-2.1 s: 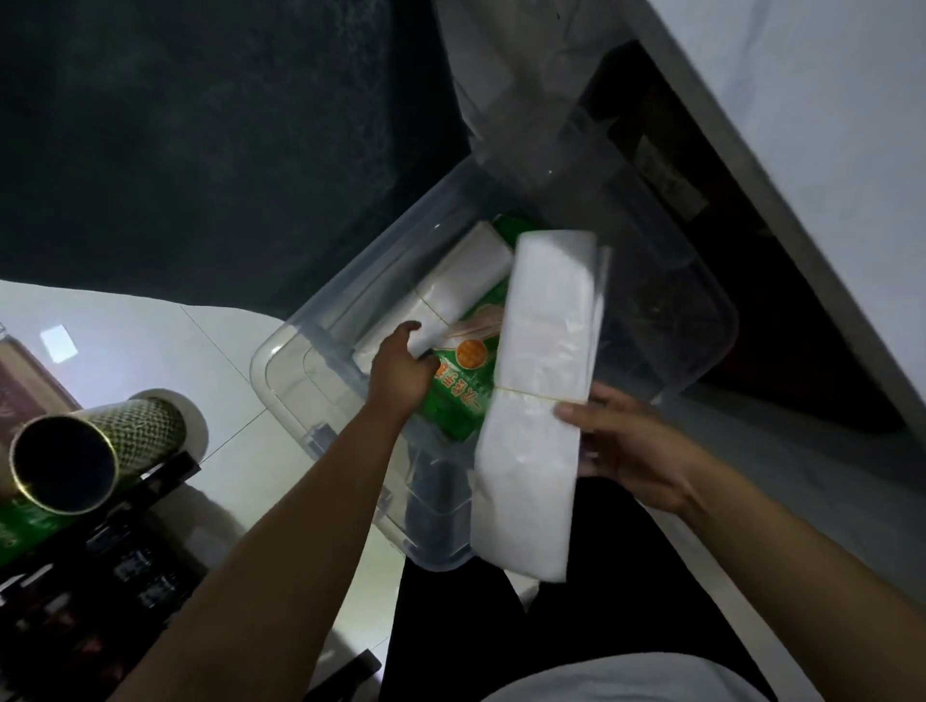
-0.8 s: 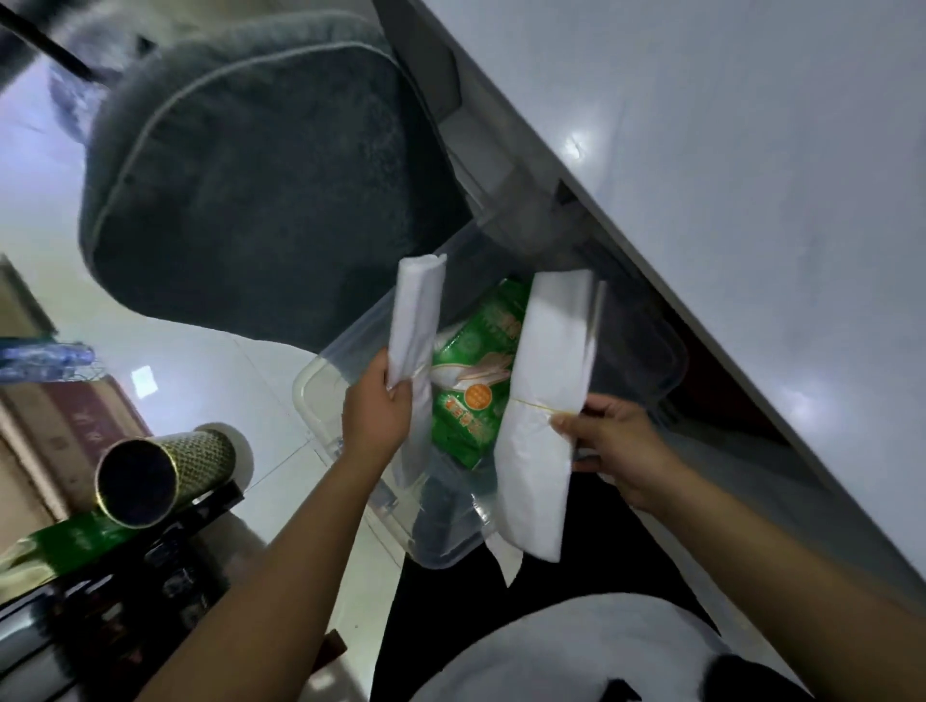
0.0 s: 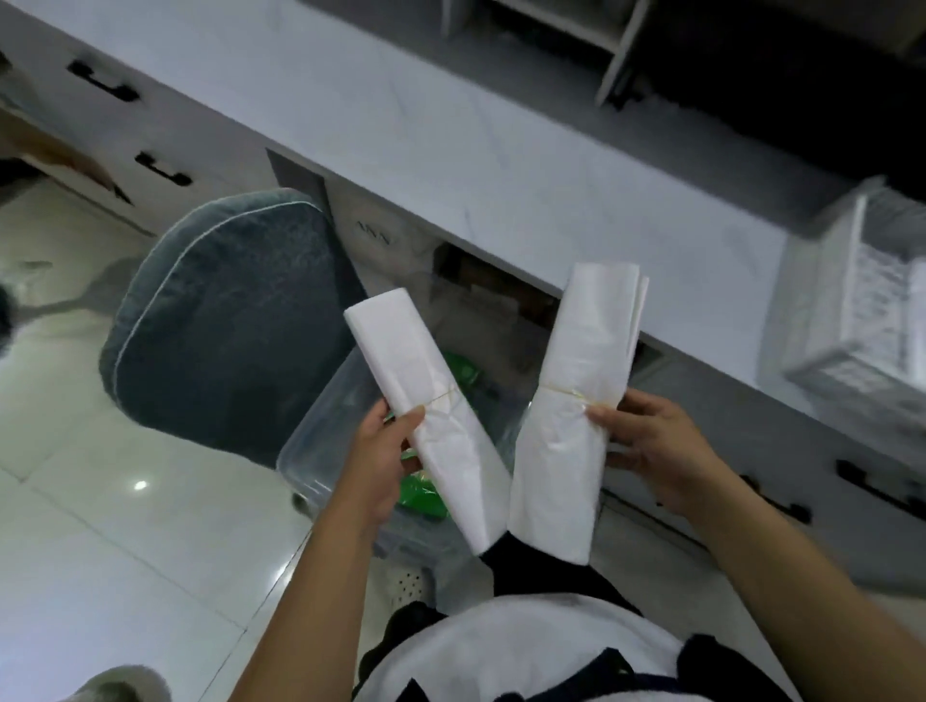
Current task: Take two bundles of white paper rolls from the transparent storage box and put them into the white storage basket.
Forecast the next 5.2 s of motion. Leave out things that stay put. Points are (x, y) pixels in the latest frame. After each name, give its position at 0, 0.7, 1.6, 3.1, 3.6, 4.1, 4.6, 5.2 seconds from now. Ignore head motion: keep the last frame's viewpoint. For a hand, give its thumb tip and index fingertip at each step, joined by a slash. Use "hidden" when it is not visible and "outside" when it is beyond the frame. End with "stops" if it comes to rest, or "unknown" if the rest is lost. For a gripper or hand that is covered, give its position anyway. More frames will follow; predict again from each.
wide white bundle with rubber band: (576, 410) outside outside hidden (889, 265) hidden hidden hidden
narrow white bundle with rubber band: (431, 417) (744, 425) (817, 312) outside outside (889, 285) (898, 285) (887, 293)
left hand: (425, 411)/(424, 392) (735, 395)/(721, 361) (804, 279)/(803, 250) outside (849, 266)/(882, 248) (850, 276)/(883, 254) (856, 271)/(859, 257) (898, 304)/(860, 238)
right hand: (591, 412)/(582, 396) outside outside outside outside (894, 279)/(894, 276) (904, 285)/(911, 268) outside

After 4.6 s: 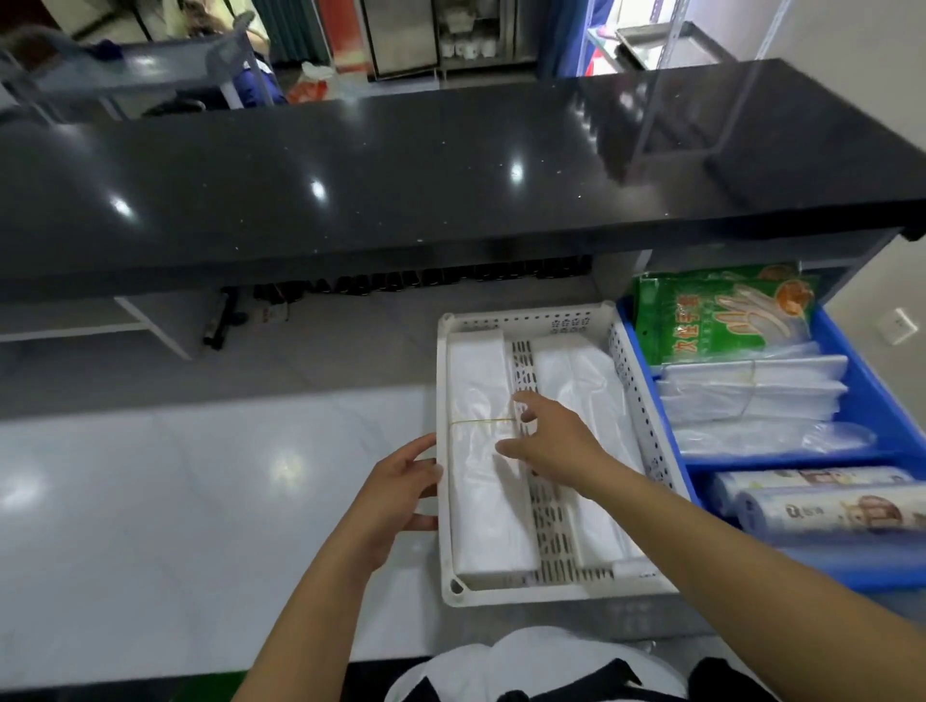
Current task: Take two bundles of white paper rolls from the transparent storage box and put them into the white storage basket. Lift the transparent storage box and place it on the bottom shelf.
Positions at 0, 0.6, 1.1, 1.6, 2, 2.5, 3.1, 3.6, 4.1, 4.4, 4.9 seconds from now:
left hand: (439, 463)/(446, 433) (427, 560)/(356, 500) outside outside outside outside outside outside outside outside outside
right hand: (497, 441)/(512, 400) (461, 546)/(455, 455) outside outside outside outside outside outside outside outside outside

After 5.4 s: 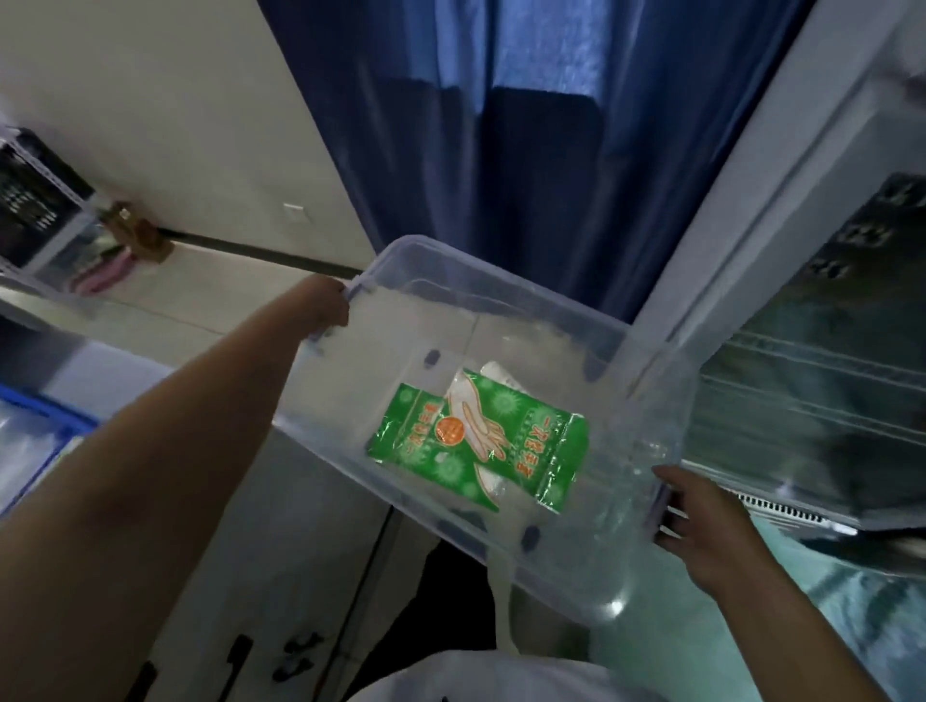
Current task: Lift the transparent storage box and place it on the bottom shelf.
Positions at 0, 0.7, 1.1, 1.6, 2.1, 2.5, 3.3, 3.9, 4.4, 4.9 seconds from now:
transparent storage box: (489, 427) (332, 219) (239, 188) (107, 164) outside outside outside outside outside outside
left hand: (343, 321)/(344, 313) (205, 270)/(210, 264) (136, 265)/(132, 268) (33, 247)/(18, 256) outside outside outside outside outside outside
right hand: (645, 472)/(652, 476) (380, 125)/(392, 137) (239, 85)/(251, 80) (84, 73)/(103, 79) outside outside outside outside outside outside

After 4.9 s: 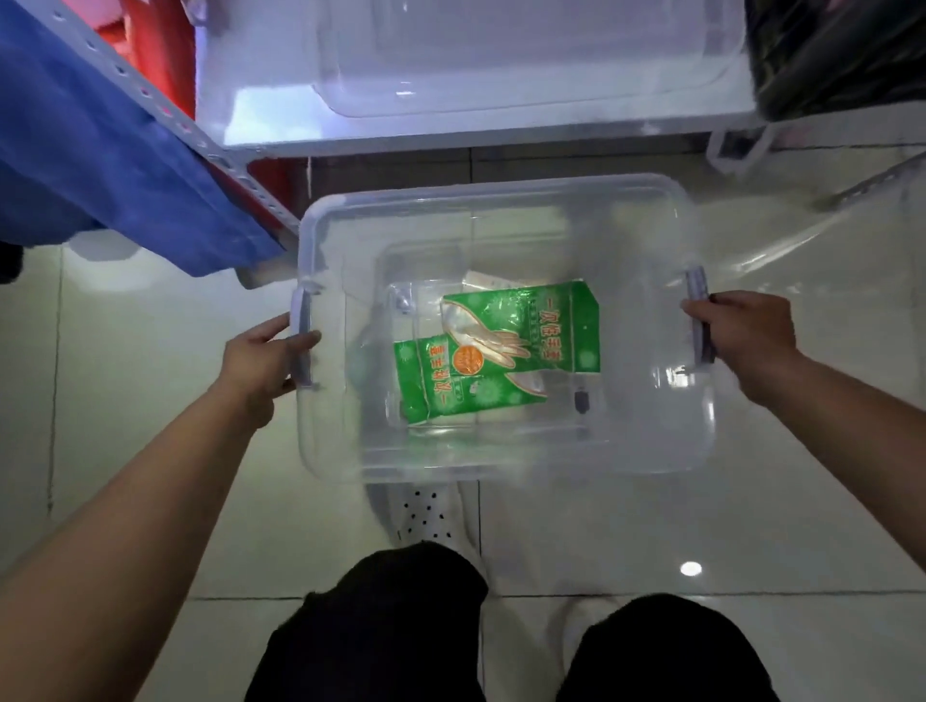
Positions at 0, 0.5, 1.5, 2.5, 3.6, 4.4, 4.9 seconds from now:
transparent storage box: (506, 333) (510, 359) (510, 359) (510, 359) (510, 362) (559, 184) (577, 43)
transparent box lid: (528, 51) (528, 51) (737, 161) (519, 370) (530, 376) (733, 47) outside
left hand: (317, 335)/(306, 318) (325, 188)/(303, 152) (234, 207)/(162, 112) (349, 313)/(311, 262) (350, 408)/(336, 380) (31, 264)/(128, 197) (293, 147)/outside
right hand: (681, 306)/(686, 318) (667, 153)/(686, 102) outside (673, 304)/(703, 258) (676, 392)/(682, 373) outside (861, 122)/outside

